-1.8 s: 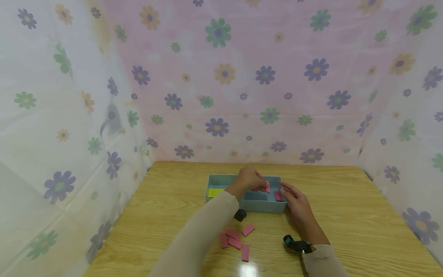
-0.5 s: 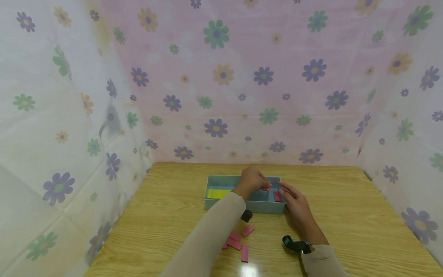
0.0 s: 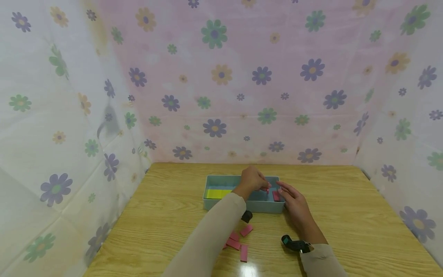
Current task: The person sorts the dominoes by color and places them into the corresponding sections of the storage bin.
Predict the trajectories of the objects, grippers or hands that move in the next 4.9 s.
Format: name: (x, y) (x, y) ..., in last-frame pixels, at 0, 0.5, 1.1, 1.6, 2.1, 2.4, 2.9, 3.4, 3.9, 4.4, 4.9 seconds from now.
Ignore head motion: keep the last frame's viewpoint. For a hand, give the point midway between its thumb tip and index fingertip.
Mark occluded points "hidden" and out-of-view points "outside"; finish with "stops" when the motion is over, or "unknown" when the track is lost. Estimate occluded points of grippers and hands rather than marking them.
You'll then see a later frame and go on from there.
pink domino: (267, 189) (267, 191) (268, 197) (267, 196) (267, 196) (269, 196) stops
left hand: (274, 186) (274, 187) (274, 186) (272, 184) (274, 181) (277, 179) (278, 179) (276, 174) (272, 169) (261, 186) (253, 202)

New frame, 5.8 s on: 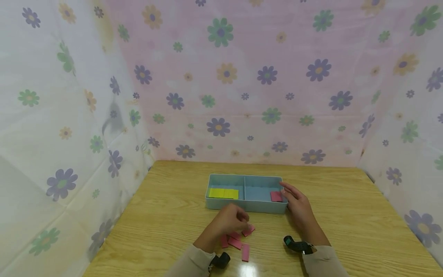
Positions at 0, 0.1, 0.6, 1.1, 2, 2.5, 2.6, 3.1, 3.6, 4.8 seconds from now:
pink domino: (248, 230) (248, 230) (249, 230) (249, 230) (250, 229) (251, 229) (252, 228) (255, 225) (256, 216) (256, 202)
left hand: (254, 226) (255, 226) (256, 231) (255, 233) (255, 233) (255, 230) (256, 229) (259, 224) (261, 216) (261, 201)

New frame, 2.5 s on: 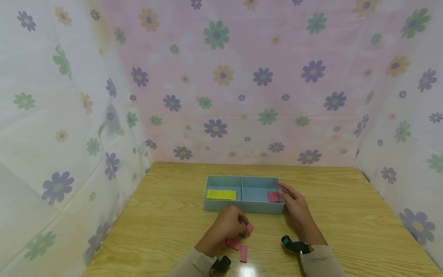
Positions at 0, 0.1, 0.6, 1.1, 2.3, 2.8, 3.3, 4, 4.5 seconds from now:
pink domino: (248, 229) (249, 228) (252, 225) (254, 216) (254, 202) (258, 193) (260, 188) (264, 188) (264, 190)
left hand: (253, 230) (253, 229) (256, 224) (258, 216) (258, 201) (262, 191) (265, 186) (268, 186) (270, 189)

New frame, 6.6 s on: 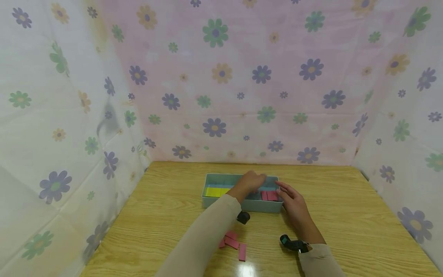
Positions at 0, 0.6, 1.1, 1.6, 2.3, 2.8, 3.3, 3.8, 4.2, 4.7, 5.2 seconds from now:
left hand: (267, 179) (271, 176) (272, 177) (273, 178) (272, 178) (271, 175) (262, 172) (253, 177) (247, 185) (241, 201) (237, 217)

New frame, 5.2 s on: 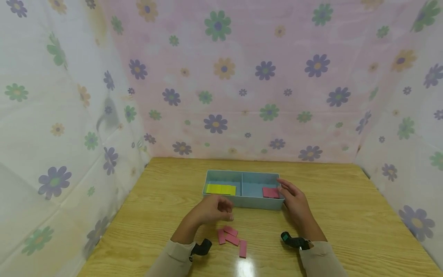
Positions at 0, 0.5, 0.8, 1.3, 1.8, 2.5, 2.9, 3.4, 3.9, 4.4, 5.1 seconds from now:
pink domino: (230, 231) (230, 231) (230, 231) (233, 231) (233, 228) (233, 226) (233, 225) (233, 223) (236, 217) (241, 207) (245, 196)
pink domino: (232, 239) (232, 239) (232, 239) (233, 239) (233, 235) (234, 232) stops
left hand: (238, 214) (233, 223) (235, 228) (237, 233) (237, 231) (237, 229) (237, 227) (238, 224) (241, 219) (245, 210) (249, 195)

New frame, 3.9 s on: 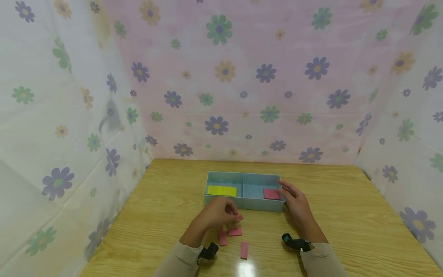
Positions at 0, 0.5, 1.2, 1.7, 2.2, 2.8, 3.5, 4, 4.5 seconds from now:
pink domino: (237, 219) (242, 208) (246, 197) (251, 189) (256, 184) (262, 185) (262, 186) (263, 188) (260, 191)
left hand: (242, 220) (246, 211) (250, 196) (255, 189) (261, 184) (267, 185) stops

